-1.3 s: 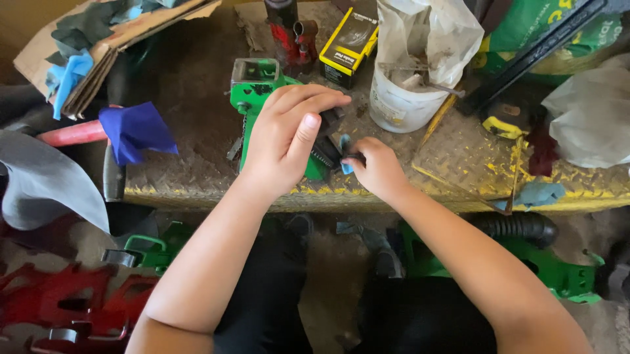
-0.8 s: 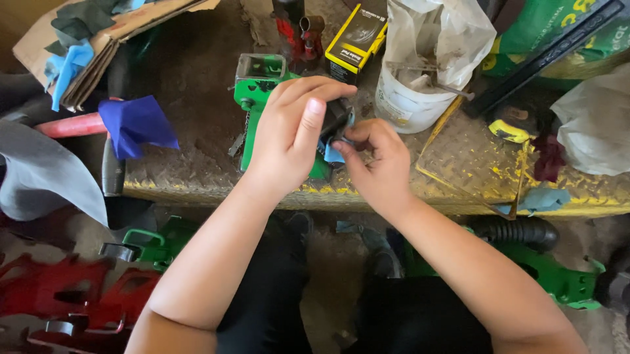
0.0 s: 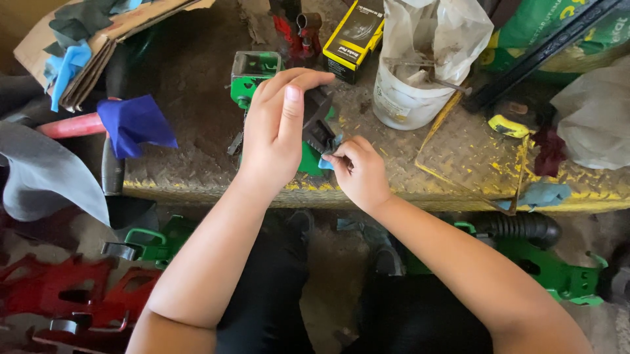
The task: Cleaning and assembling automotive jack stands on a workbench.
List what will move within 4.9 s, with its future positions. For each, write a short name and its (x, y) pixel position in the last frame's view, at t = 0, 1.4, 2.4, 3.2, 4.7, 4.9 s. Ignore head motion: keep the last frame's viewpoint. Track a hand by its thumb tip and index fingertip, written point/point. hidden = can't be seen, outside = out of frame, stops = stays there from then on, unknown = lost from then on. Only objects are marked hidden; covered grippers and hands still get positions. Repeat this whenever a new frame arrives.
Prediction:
black toothed jack stand post with saddle: (318, 126) (329, 127) (346, 135) (398, 86) (406, 75) (418, 85)
small light blue rag: (329, 158) (345, 153) (354, 161) (412, 112) (422, 102) (429, 101)
left hand: (295, 85)/(325, 78) (331, 124)/(344, 108) (336, 154)/(368, 107) (289, 110)/(324, 88) (280, 105)/(319, 91) (277, 101)/(311, 83)
right hand: (327, 155)/(339, 158) (341, 150)/(347, 123) (343, 163)/(345, 136) (412, 92)/(420, 79) (420, 82)/(434, 65) (430, 83)/(448, 63)

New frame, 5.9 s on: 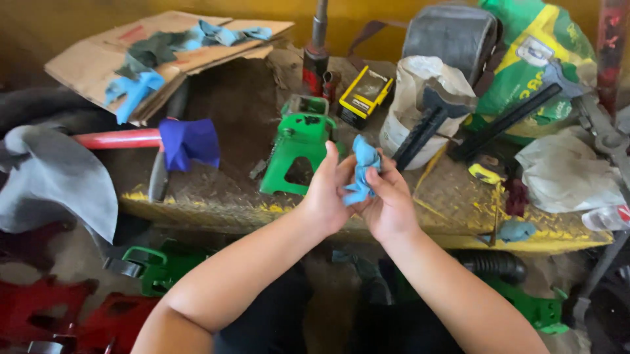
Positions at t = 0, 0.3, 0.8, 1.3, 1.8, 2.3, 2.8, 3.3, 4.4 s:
small light blue rag: (362, 167) (384, 154) (338, 142) (396, 121) (386, 124) (329, 167) (317, 171) (345, 179) (351, 159)
left hand: (328, 137)/(377, 149) (299, 124)/(350, 126) (324, 147)/(374, 154) (252, 145)/(320, 135) (311, 176)/(358, 171) (293, 162)/(296, 143) (305, 168)/(308, 160) (321, 183)/(335, 177) (321, 178)/(325, 165)
right hand: (372, 169)/(363, 154) (378, 162)/(383, 153) (333, 155)/(346, 135) (390, 132)/(403, 117) (375, 133)/(393, 119) (329, 186)/(338, 158) (317, 193)/(326, 178) (340, 184)/(350, 162) (362, 163)/(363, 151)

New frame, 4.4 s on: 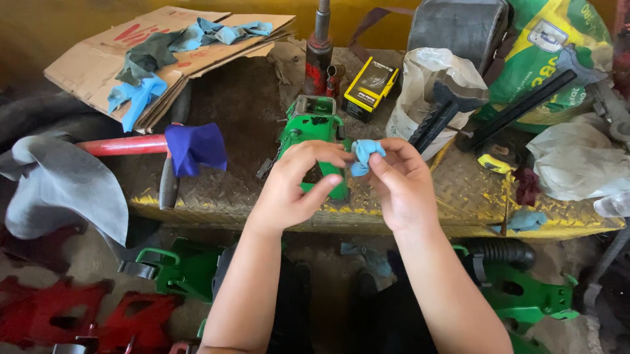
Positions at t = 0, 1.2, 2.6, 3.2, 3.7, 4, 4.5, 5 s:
small light blue rag: (365, 154) (362, 151) (331, 186) (332, 179) (330, 190) (330, 194) (366, 195) (306, 195)
green jack stand base: (313, 140) (303, 158) (315, 160) (316, 153) (312, 166) (310, 170) (313, 173) (308, 169)
left hand: (336, 178)/(341, 164) (301, 141)/(285, 107) (314, 143)/(303, 109) (314, 136)/(303, 102) (310, 170)/(303, 134) (308, 183)/(301, 151) (304, 192)/(295, 166) (303, 191)/(297, 164)
right hand: (378, 158)/(378, 145) (366, 150)/(370, 143) (330, 193)/(328, 184) (334, 180)/(333, 173) (334, 189)/(333, 186) (337, 196)/(333, 191) (365, 204)/(357, 192) (323, 201)/(304, 193)

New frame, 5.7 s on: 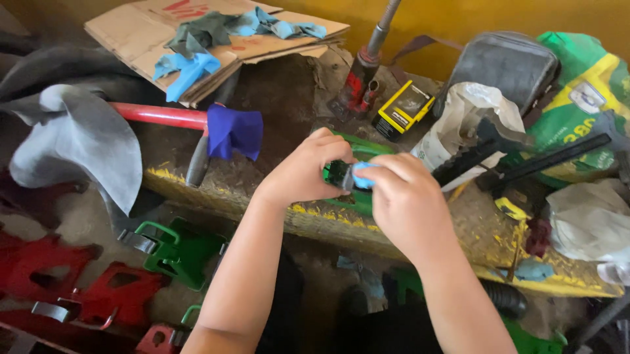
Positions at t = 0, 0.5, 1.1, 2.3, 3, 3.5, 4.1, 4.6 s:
small light blue rag: (362, 175) (396, 207) (352, 183) hidden (400, 165) (393, 176) (362, 195) (357, 191)
left hand: (342, 193)/(347, 165) (346, 194)/(351, 166) (347, 191)/(348, 166) (340, 180)/(348, 158) (358, 206)/(353, 165) (388, 217)/(372, 179) (388, 232)/(363, 216) (389, 235)/(362, 217)
right hand: (371, 182)/(359, 172) (405, 209)/(394, 199) (362, 191)/(350, 178) (330, 185)/(331, 174) (395, 166)/(390, 159) (389, 178)/(386, 169) (359, 202)/(353, 192) (361, 199)/(354, 189)

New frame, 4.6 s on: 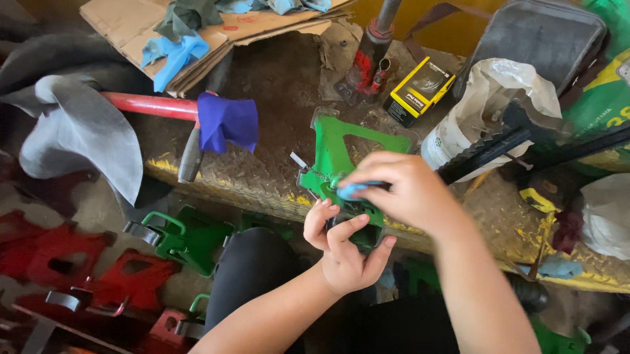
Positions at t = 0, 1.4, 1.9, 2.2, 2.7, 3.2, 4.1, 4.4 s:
small light blue rag: (354, 190) (390, 168) (413, 180) (410, 191) (366, 189) (411, 154) (424, 170) (423, 169)
green jack stand base: (349, 175) (352, 178) (357, 180) (359, 180) (353, 178) (357, 180) stops
left hand: (391, 237)/(361, 218) (390, 237)/(360, 219) (389, 237)/(360, 219) (389, 237)/(360, 219) (385, 237)/(357, 220) (386, 237)/(359, 220) (401, 237)/(370, 220) (398, 233)/(408, 216)
right hand: (360, 198)/(351, 187) (385, 176)/(381, 162) (398, 188)/(411, 182) (398, 200)/(407, 196) (364, 196)/(362, 185) (406, 154)/(410, 148) (421, 169)/(418, 164) (421, 169)/(418, 165)

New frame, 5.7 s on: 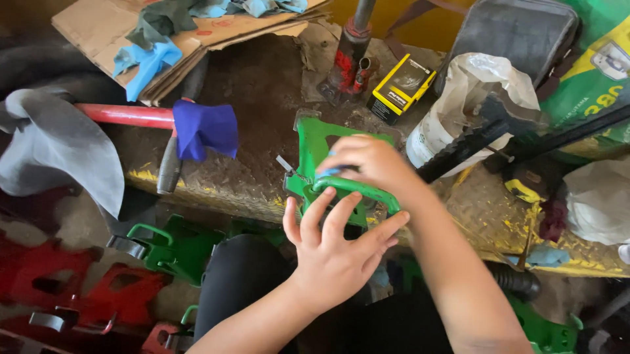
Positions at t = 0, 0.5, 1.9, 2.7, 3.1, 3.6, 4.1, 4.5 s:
small light blue rag: (331, 172) (359, 177) (397, 161) (358, 161) (397, 163) (386, 163) (372, 159) (390, 150)
green jack stand base: (333, 175) (334, 175) (345, 180) (347, 179) (346, 182) (340, 184) (312, 183) (309, 180)
left hand: (388, 236)/(403, 216) (393, 235)/(401, 213) (396, 235)/(408, 215) (395, 237)/(408, 218) (393, 236)/(406, 217) (371, 225)/(392, 210) (369, 233)/(378, 206) (375, 236)/(381, 205)
right hand: (342, 180)/(327, 172) (366, 182)/(350, 176) (397, 171)/(387, 163) (359, 167)/(349, 162) (401, 158)/(395, 154) (381, 164)/(379, 159) (371, 153)/(372, 143) (383, 151)/(384, 142)

